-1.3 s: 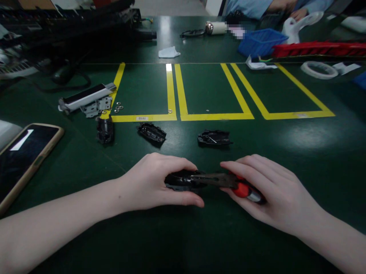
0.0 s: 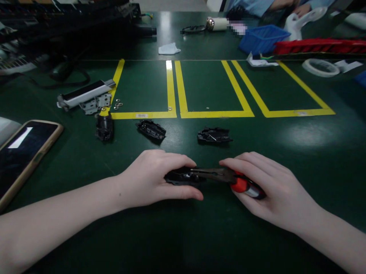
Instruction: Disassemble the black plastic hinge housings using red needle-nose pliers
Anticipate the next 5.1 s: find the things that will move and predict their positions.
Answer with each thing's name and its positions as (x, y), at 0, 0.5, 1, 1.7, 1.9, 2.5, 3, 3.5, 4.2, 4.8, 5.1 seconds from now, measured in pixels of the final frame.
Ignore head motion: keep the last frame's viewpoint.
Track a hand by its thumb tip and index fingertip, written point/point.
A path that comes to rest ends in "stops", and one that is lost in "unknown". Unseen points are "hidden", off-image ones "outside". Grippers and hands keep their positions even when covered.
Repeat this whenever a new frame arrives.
red-handled needle-nose pliers: (233, 178) (233, 178) (232, 179) (233, 179) (233, 178) (237, 181) (235, 179) (243, 177) (251, 170) (250, 170) (239, 186)
black plastic hinge housing: (184, 177) (184, 175) (184, 175) (184, 176) (185, 183) (186, 181) (188, 184) (189, 183) (196, 159) (172, 149) (172, 149)
black plastic hinge housing: (152, 131) (152, 131) (152, 131) (152, 131) (152, 131) (152, 131) (152, 131) (152, 131) (151, 128) (152, 133) (154, 145)
left hand: (202, 198)/(199, 173) (200, 197)/(200, 170) (200, 198)/(199, 172) (200, 200)/(200, 173) (199, 206)/(202, 176) (200, 203)/(203, 175) (201, 206)/(204, 176) (197, 200)/(206, 165) (188, 161)/(193, 142) (158, 148)/(156, 122) (153, 151)/(158, 136)
right hand: (234, 182)/(221, 165) (234, 181)/(222, 164) (233, 181)/(220, 164) (235, 182)/(222, 165) (234, 181)/(222, 164) (234, 182)/(223, 167) (232, 182)/(220, 160) (235, 180)/(227, 155) (239, 172)/(235, 147) (238, 173)/(234, 148) (233, 182)/(221, 159)

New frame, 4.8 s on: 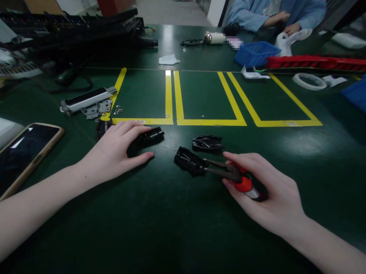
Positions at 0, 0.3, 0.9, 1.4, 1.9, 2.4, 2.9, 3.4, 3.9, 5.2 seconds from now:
red-handled needle-nose pliers: (238, 177) (228, 191) (188, 205) (177, 179) (174, 189) (176, 190) (175, 193) (170, 192) (176, 185) (176, 188)
black plastic hinge housing: (149, 138) (151, 150) (137, 173) (124, 169) (114, 186) (112, 191) (115, 192) (118, 192) (115, 194) (121, 193)
left hand: (154, 153)/(153, 128) (149, 155)/(155, 141) (139, 184)/(143, 162) (134, 178)/(139, 161) (137, 198)/(141, 176) (134, 204)/(141, 182) (136, 207)/(143, 183) (138, 207)/(145, 182) (136, 208)/(145, 182) (141, 205)/(147, 182)
right hand: (228, 179)/(223, 155) (223, 188)/(211, 165) (197, 200)/(174, 180) (176, 187)/(166, 162) (174, 198)/(166, 168) (178, 198)/(165, 170) (169, 206)/(171, 181) (166, 212)/(172, 181) (185, 184)/(176, 176) (188, 183)/(173, 178)

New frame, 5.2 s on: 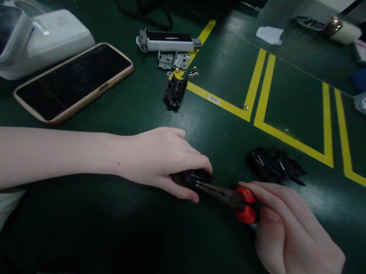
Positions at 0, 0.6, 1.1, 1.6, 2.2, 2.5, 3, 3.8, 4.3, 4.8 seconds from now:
red-handled needle-nose pliers: (240, 202) (242, 202) (244, 206) (246, 203) (245, 208) (244, 206) (244, 202) (243, 203) (244, 202) (241, 203)
left hand: (196, 197)/(205, 176) (198, 197)/(207, 175) (197, 203)/(207, 179) (199, 199)/(208, 176) (198, 205)/(207, 179) (199, 202)/(208, 180) (199, 198)/(207, 176) (198, 200)/(207, 176) (198, 199)/(207, 175) (196, 201)/(207, 177)
right hand: (263, 207)/(241, 189) (263, 207)/(243, 190) (269, 210)/(246, 195) (269, 205)/(248, 191) (269, 212)/(246, 196) (264, 208)/(243, 194) (264, 203)/(244, 191) (263, 205)/(242, 191) (264, 205)/(246, 191) (260, 205)/(243, 187)

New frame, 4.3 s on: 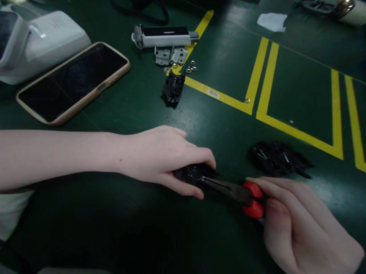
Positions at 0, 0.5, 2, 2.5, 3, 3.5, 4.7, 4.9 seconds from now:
red-handled needle-nose pliers: (247, 196) (244, 198) (241, 199) (242, 198) (245, 198) (242, 201) (240, 199) (239, 199)
right hand: (268, 199)/(249, 186) (264, 199)/(246, 182) (261, 198)/(242, 183) (262, 198)/(243, 183) (265, 200)/(246, 186) (260, 202)/(242, 188) stops

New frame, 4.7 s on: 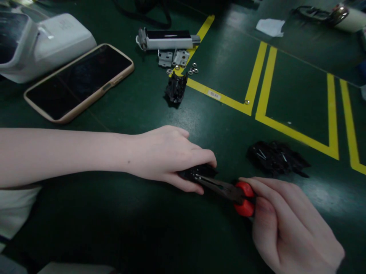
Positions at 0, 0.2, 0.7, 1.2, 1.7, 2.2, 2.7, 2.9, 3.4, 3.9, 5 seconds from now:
red-handled needle-nose pliers: (239, 196) (239, 197) (239, 194) (245, 193) (246, 193) (247, 194) (248, 206) (254, 209) (259, 205) (255, 205) (246, 208)
black plastic hinge housing: (196, 174) (196, 173) (196, 174) (194, 176) (193, 176) (193, 178) (185, 186) (193, 183) (190, 174) (184, 185) (185, 187)
left hand: (201, 190)/(210, 168) (201, 190)/(209, 167) (201, 189)/(210, 167) (200, 191)/(208, 169) (195, 192)/(212, 171) (192, 201)/(201, 162) (184, 220)/(215, 178) (185, 221)/(211, 178) (190, 186)/(200, 170) (186, 193)/(199, 182) (193, 217)/(207, 184)
right hand: (256, 197)/(242, 184) (257, 199)/(242, 184) (257, 195)/(241, 182) (265, 195)/(247, 183) (263, 201)/(247, 177) (234, 199)/(246, 177) (237, 209)/(245, 186) (240, 213)/(249, 189) (244, 210)/(258, 185) (242, 215)/(255, 189) (234, 222)/(245, 189)

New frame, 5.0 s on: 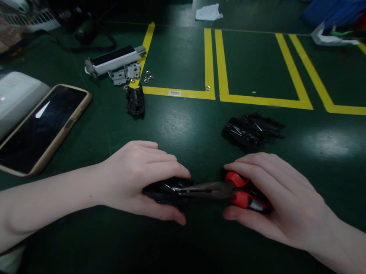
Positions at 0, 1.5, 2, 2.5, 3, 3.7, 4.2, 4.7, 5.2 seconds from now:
red-handled needle-nose pliers: (231, 191) (231, 191) (232, 190) (233, 189) (233, 189) (233, 189) (234, 189) (235, 190) (250, 188)
black plastic hinge housing: (168, 192) (173, 192) (175, 189) (177, 186) (177, 186) (175, 188) stops
left hand: (183, 219)/(188, 181) (195, 221)/(202, 175) (196, 219)/(198, 179) (194, 215)/(196, 181) (194, 216)/(198, 184) (196, 219)/(194, 189) (194, 214)/(195, 184) (189, 210)/(194, 178) (192, 225)/(196, 182)
right hand: (223, 209)/(227, 172) (224, 191)/(230, 177) (225, 193)/(232, 179) (223, 193)/(231, 178) (224, 192)/(231, 176) (224, 192)/(230, 176) (224, 194)/(230, 179) (225, 194)/(231, 178) (229, 198)/(239, 180)

